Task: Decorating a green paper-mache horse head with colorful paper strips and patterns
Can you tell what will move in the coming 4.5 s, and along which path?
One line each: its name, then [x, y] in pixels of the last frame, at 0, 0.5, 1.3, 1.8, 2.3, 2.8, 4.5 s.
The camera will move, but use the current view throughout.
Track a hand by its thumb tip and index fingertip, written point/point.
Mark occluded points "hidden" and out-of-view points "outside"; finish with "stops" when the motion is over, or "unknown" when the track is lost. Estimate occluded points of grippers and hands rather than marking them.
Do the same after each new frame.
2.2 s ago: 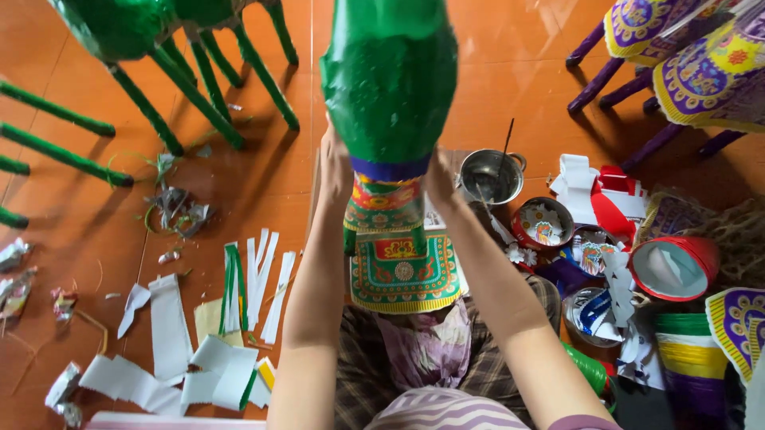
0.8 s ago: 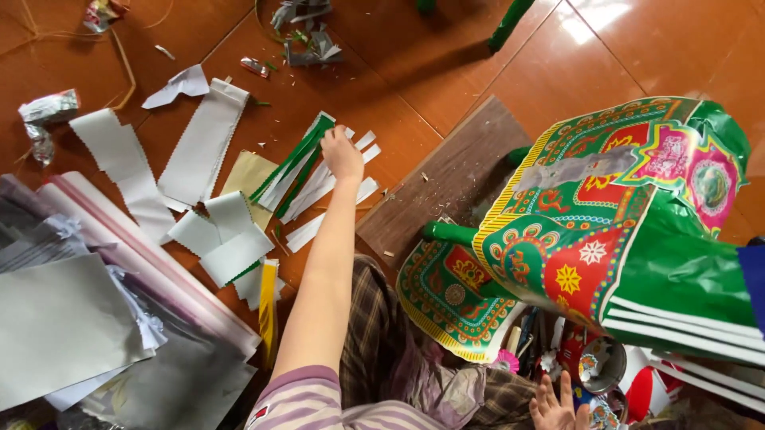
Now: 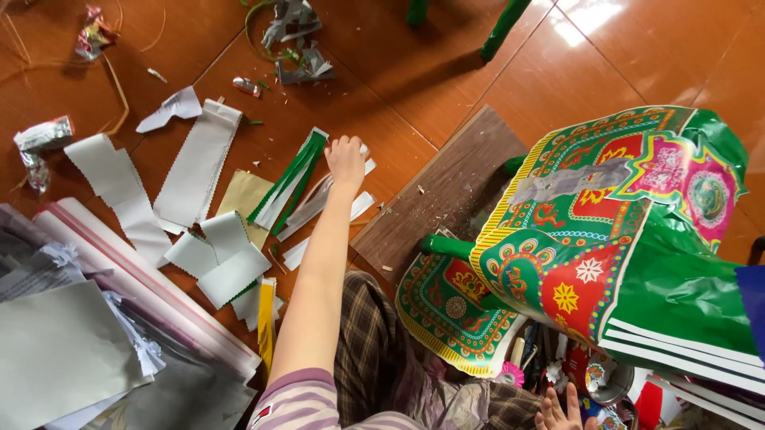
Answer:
white fringed paper strip: [313, 201] [343, 188] [297, 196] [315, 199] [432, 246] [514, 429] [594, 297]
white fringed paper strip: [306, 203] [337, 190] [293, 197] [305, 196] [424, 258] outside [424, 344]
left hand: [362, 150]/[359, 148] [333, 152]/[332, 151] [342, 141]/[338, 136] [335, 132]/[322, 136] [387, 233]/[392, 225] [480, 341]/[491, 329] [385, 260]/[401, 255]
right hand: [594, 411]/[569, 381] [599, 411]/[574, 379] [601, 403]/[582, 368] [621, 410]/[603, 376] [525, 353]/[521, 343] [490, 350]/[499, 337] [588, 265]/[585, 264]

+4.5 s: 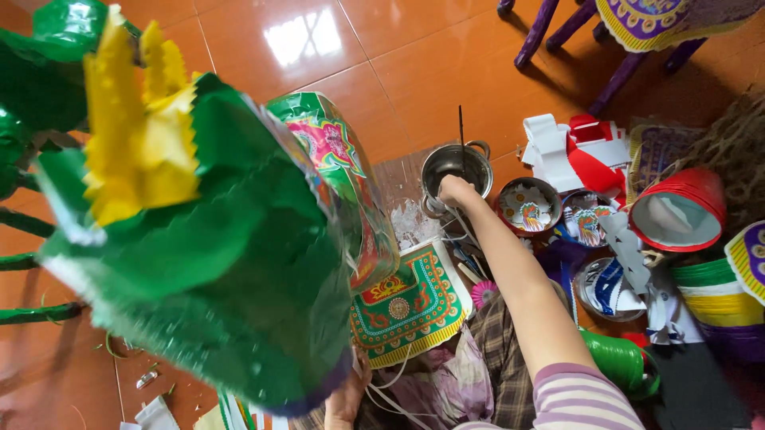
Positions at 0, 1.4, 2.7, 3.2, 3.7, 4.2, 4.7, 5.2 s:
white fringed paper strip: [457, 217] [384, 344] [381, 346] [405, 334] [360, 358] [337, 378] [333, 348] [300, 353]
white fringed paper strip: [385, 388] [376, 363] [377, 361] [324, 345] [276, 334] [297, 366] [295, 360] [244, 382]
left hand: [337, 360]/[343, 343] [378, 351]/[377, 335] [379, 351]/[379, 326] [309, 326]/[297, 302] [238, 311]/[201, 303] [239, 328]/[197, 316] [233, 333]/[184, 308] [205, 367]/[150, 343]
right hand: [447, 199]/[448, 199] [393, 339]/[382, 343] [386, 337]/[374, 343] [397, 306]/[388, 301] [336, 266]/[330, 257] [319, 285]/[307, 268] [310, 272]/[306, 252] [312, 302]/[270, 301]

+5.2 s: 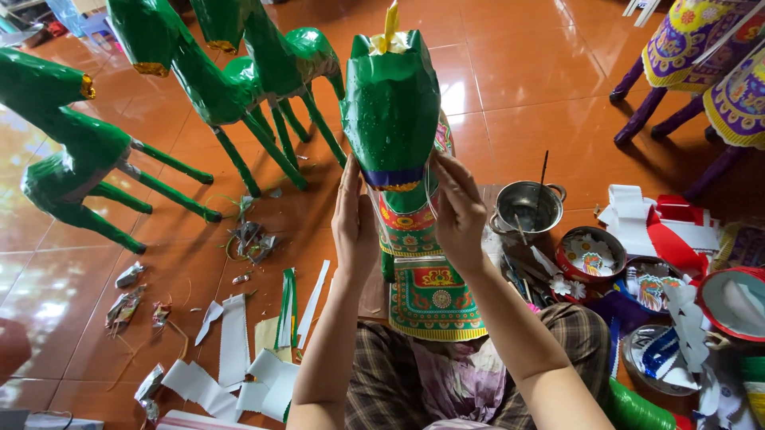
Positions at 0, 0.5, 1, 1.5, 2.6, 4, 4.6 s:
white fringed paper strip: [430, 197] [426, 200] [413, 212] [407, 220] stops
white fringed paper strip: [380, 215] [393, 222] [365, 226] [345, 225] stops
small orange paper rosette: hidden hidden hidden hidden hidden [558, 269] [482, 292]
small orange paper rosette: hidden hidden hidden hidden hidden [558, 269] [482, 292]
left hand: [366, 193]/[356, 158] [355, 192]/[353, 158] [330, 201]/[323, 171] [331, 291]/[329, 283] [396, 330]/[395, 338] [395, 340]/[392, 339] [419, 336]/[419, 329]
right hand: [442, 180]/[428, 159] [435, 182]/[417, 166] [432, 196]/[411, 181] [450, 288]/[448, 277] [535, 276]/[528, 271] [549, 276]/[547, 265] [485, 300]/[488, 280]

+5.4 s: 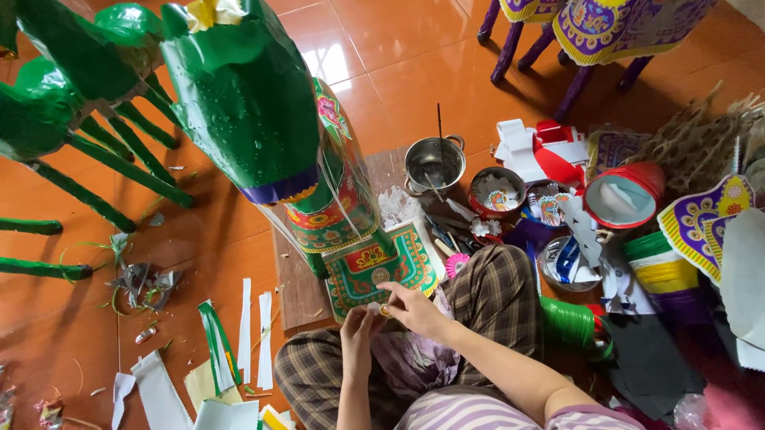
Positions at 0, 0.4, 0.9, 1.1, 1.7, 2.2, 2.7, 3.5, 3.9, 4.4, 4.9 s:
small orange paper rosette: [382, 309] [382, 310] [397, 272] [417, 201] [430, 174] [408, 193] [359, 282] [373, 294] [382, 256] [310, 217] [297, 235]
small orange paper rosette: [374, 308] [371, 308] [350, 313] [319, 320] [327, 312] [333, 306] [364, 282] [373, 291] [313, 293] [211, 233] [216, 237]
left hand: [368, 311]/[372, 311] [377, 315]/[370, 310] [355, 313]/[357, 315] [321, 322]/[320, 320] [331, 340]/[323, 335] [332, 306]/[328, 304] [368, 289]/[366, 282] [375, 297]/[374, 289] [322, 304]/[318, 292] [244, 266]/[206, 236] [249, 266]/[210, 229]
right hand: [387, 310]/[377, 288] [387, 308]/[378, 289] [393, 286]/[389, 288] [412, 211]/[408, 206] [433, 169]/[423, 172] [425, 207]/[410, 192] [382, 296]/[356, 284] [389, 304]/[370, 295] [398, 266]/[375, 257] [337, 231]/[322, 194] [317, 239]/[292, 206]

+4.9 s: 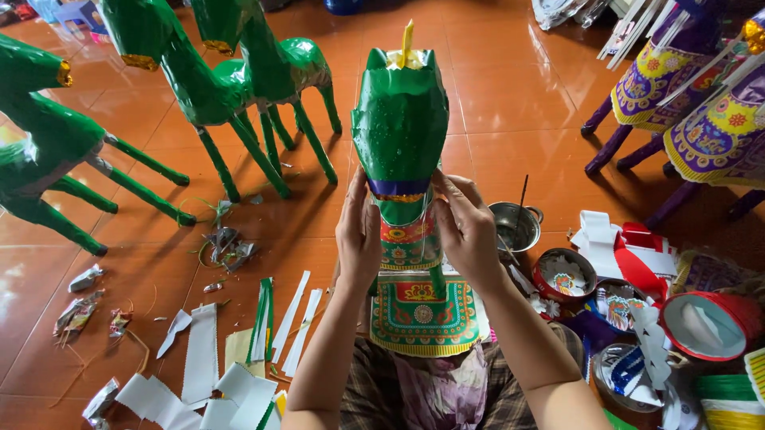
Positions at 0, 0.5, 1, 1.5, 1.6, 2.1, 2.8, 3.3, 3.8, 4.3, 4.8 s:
small orange paper rosette: [434, 179] [436, 170] [441, 168] [439, 175] [436, 175] [453, 152] stops
white serrated paper cutout: [516, 271] [516, 271] [516, 271] [516, 271] [516, 271] [516, 271] [516, 271] [507, 270] [497, 269] [417, 323] [418, 320]
white serrated paper cutout: hidden hidden hidden hidden hidden hidden [517, 268] [515, 265] [502, 266] [428, 319] [430, 313]
left hand: [376, 204]/[362, 170] [368, 193]/[363, 165] [355, 183]/[362, 159] [339, 191]/[352, 171] [340, 193]/[355, 173] [327, 276]/[330, 269] [343, 303]/[342, 299] [341, 301]/[340, 301] [342, 306]/[339, 305] [416, 327]/[412, 315] [417, 319]/[420, 317]
right hand: [433, 199]/[429, 166] [437, 170]/[436, 164] [442, 159]/[438, 161] [440, 174]/[439, 175] [434, 174]/[437, 175] [528, 273]/[532, 265] [607, 354]/[611, 350] [529, 283]/[524, 281] [504, 283]/[505, 281] [433, 319]/[429, 318] [435, 311]/[431, 315]

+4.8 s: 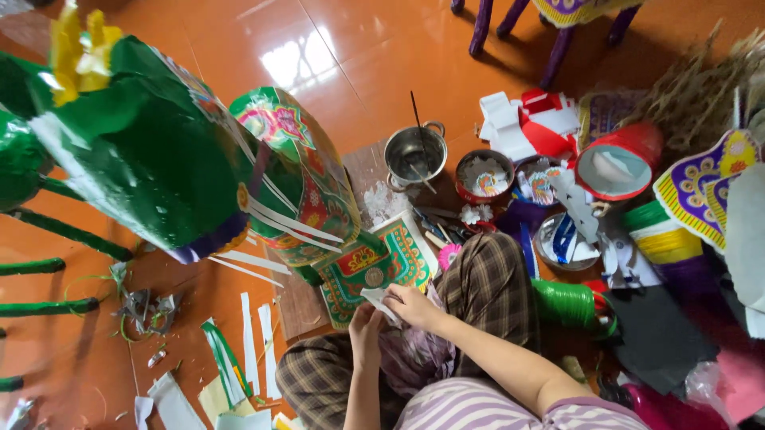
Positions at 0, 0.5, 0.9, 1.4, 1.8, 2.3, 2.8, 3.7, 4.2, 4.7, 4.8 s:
white serrated paper cutout: [380, 302] [348, 314] [360, 312] [360, 286] [355, 339] [341, 339] [268, 275] [227, 164] [221, 162] [230, 156] [228, 152]
white serrated paper cutout: [384, 300] [438, 208] [450, 193] [444, 204] [444, 204] hidden hidden hidden hidden hidden hidden
left hand: [377, 306]/[379, 302] [346, 313]/[348, 319] [358, 307]/[358, 306] [360, 286]/[359, 287] [367, 309]/[364, 306] [342, 327]/[326, 296] [284, 291]/[221, 263] [250, 193]/[128, 158] [251, 195]/[120, 161] [178, 121]/[70, 84] [180, 115]/[69, 78]
right hand: [387, 298]/[386, 301] [441, 207]/[437, 200] [438, 210]/[440, 201] [407, 231]/[401, 228] [364, 320]/[350, 322] [326, 330]/[312, 333] [249, 234]/[240, 236] [182, 126]/[79, 20] [204, 146]/[198, 35] [251, 153]/[237, 71] [251, 153]/[236, 71]

